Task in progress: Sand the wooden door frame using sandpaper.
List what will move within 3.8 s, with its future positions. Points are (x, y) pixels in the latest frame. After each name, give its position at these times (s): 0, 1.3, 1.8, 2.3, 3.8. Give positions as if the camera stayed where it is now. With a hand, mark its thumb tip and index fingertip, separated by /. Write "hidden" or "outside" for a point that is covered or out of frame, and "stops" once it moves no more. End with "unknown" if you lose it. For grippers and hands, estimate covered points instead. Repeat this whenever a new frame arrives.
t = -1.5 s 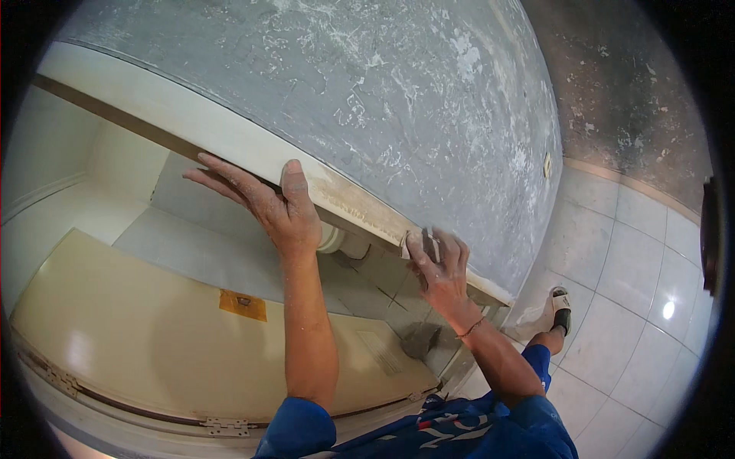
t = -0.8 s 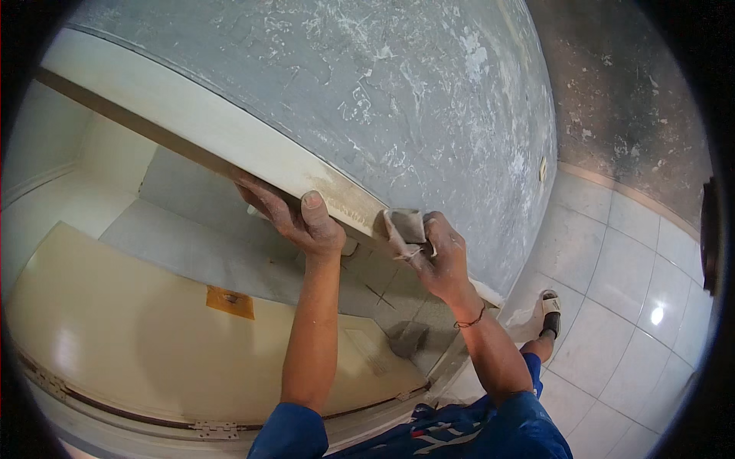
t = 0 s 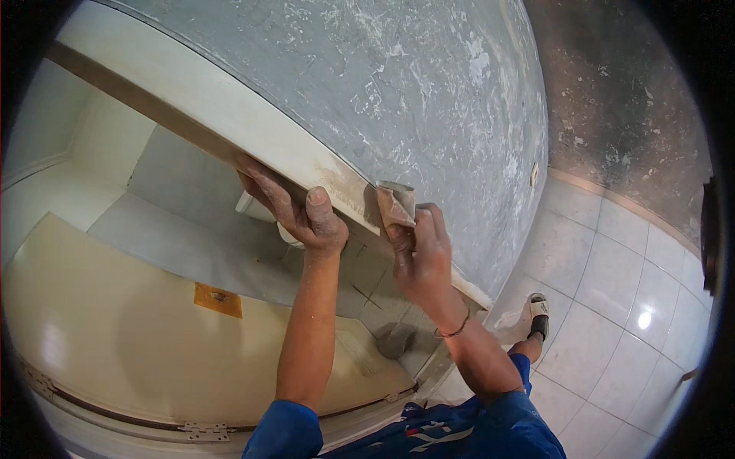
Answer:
folded brown sandpaper: (396, 207) (419, 208) (399, 191) (399, 174) (404, 160)
left hand: (318, 190)/(239, 157) (317, 195)/(242, 153) (304, 193)/(243, 155) stops
right hand: (388, 230)/(400, 215) (391, 223)/(409, 210) (382, 215)/(395, 179) (378, 213)/(388, 179) (373, 204)/(384, 171)

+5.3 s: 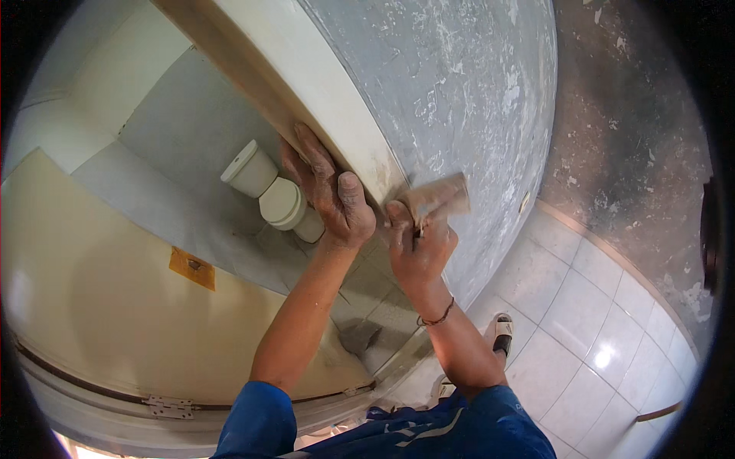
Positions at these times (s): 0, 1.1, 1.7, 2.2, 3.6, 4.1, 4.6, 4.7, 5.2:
folded brown sandpaper: (436, 199) (422, 134) (440, 191) (414, 190) (404, 181) (400, 183) (397, 180) (402, 193) (390, 185)
right hand: (387, 184)/(402, 160) (387, 175)/(395, 158) (430, 210)/(439, 172) (404, 207)/(416, 183) (404, 182)/(403, 176) (397, 191)/(406, 174) (399, 184)/(402, 172) (400, 180)/(404, 169) (394, 198)/(394, 183)

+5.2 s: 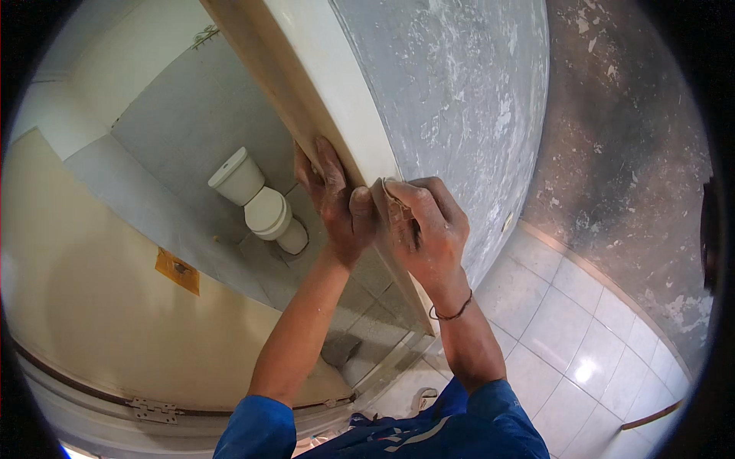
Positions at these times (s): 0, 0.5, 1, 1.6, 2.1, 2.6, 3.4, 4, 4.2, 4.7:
folded brown sandpaper: (392, 200) (396, 211) (386, 204) (393, 185) (398, 188) (393, 192) (395, 185) (381, 175) (393, 215) (401, 186)
left hand: (364, 191)/(318, 135) (364, 190)/(321, 133) (361, 190)/(316, 135) (353, 185)/(319, 133) (353, 185)/(328, 135) (352, 183)/(326, 135) (351, 184)/(326, 136) (349, 183)/(325, 135) (352, 187)/(324, 136) (368, 195)/(319, 135)
right hand: (394, 211)/(396, 198) (403, 209)/(393, 194) (394, 196)/(392, 187) (390, 189)/(394, 184) (396, 185)/(398, 177) (392, 186)/(397, 178) (392, 189)/(395, 188) (386, 190)/(389, 187) (388, 192)/(396, 186) (398, 196)/(404, 191)

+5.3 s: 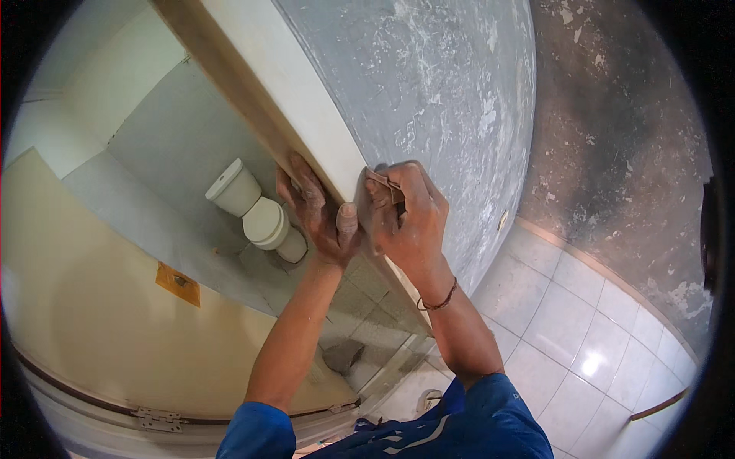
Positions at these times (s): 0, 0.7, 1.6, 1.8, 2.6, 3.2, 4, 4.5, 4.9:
folded brown sandpaper: (380, 186) (386, 195) (390, 214) (386, 203) (386, 214) (383, 208) (361, 180) (380, 207) (416, 209)
right hand: (383, 196)/(385, 194) (387, 202)/(390, 200) (382, 199)/(388, 196) (383, 201)/(387, 195) (386, 203)/(384, 194) (390, 208)/(382, 190) (376, 203)/(370, 188) (387, 209)/(384, 199) (397, 203)/(398, 193)

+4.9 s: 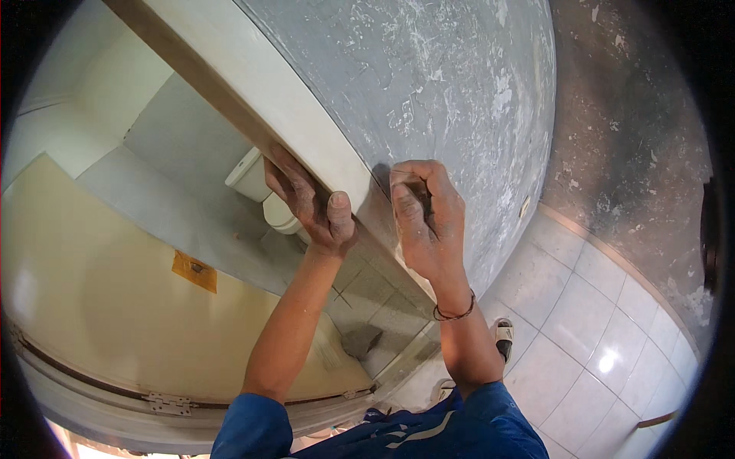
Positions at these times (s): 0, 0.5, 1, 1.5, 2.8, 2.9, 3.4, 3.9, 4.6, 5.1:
folded brown sandpaper: (418, 197) (400, 203) (396, 200) (388, 185) (384, 224) (374, 215) (384, 238) (352, 225) (349, 239) (355, 233)
left hand: (349, 195)/(273, 141) (351, 191)/(277, 138) (349, 194)/(277, 139) (346, 195)/(277, 144) (332, 194)/(277, 137) (331, 193)/(277, 137) (329, 192)/(283, 139) (324, 185)/(288, 139) stops
right hand: (397, 190)/(398, 180) (380, 181)/(381, 179) (380, 178)/(382, 174) (376, 175)/(378, 166) (382, 174)/(386, 171) (379, 175)/(383, 173) (389, 180)/(390, 181) (357, 183)/(358, 182) (349, 188)/(347, 183) (357, 190)/(362, 180)

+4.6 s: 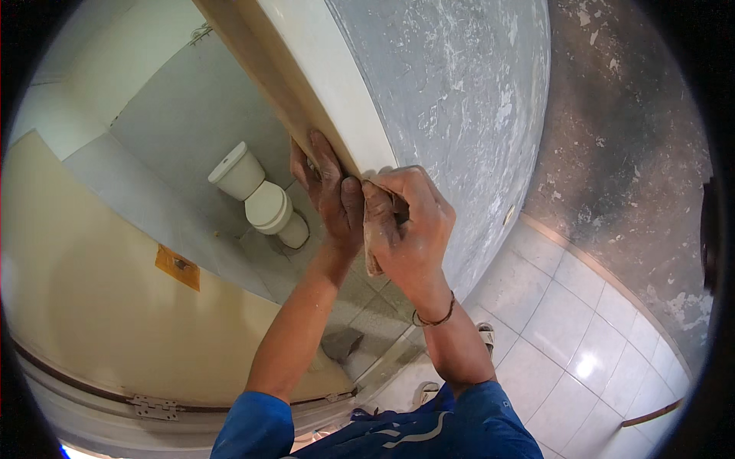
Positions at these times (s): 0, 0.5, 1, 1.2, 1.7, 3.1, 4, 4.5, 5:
folded brown sandpaper: (372, 232) (377, 227) (375, 217) (378, 229) (402, 241) (414, 346) (357, 219) (377, 188) (378, 173)
left hand: (346, 179)/(312, 130) (350, 180)/(311, 127) (349, 182)/(308, 130) (349, 181)/(308, 130) (363, 185)/(309, 127) (419, 361)/(405, 332) (370, 225)/(348, 210) (405, 196)/(373, 185) (408, 181)/(377, 170)
right hand: (373, 183)/(375, 177) (380, 185)/(388, 175) (390, 182)/(394, 176) (391, 173)/(393, 171) (411, 200)/(413, 201) (413, 335)/(420, 331) (440, 86)/(422, 46) (312, 120)/(281, 93) (309, 88)/(289, 59)

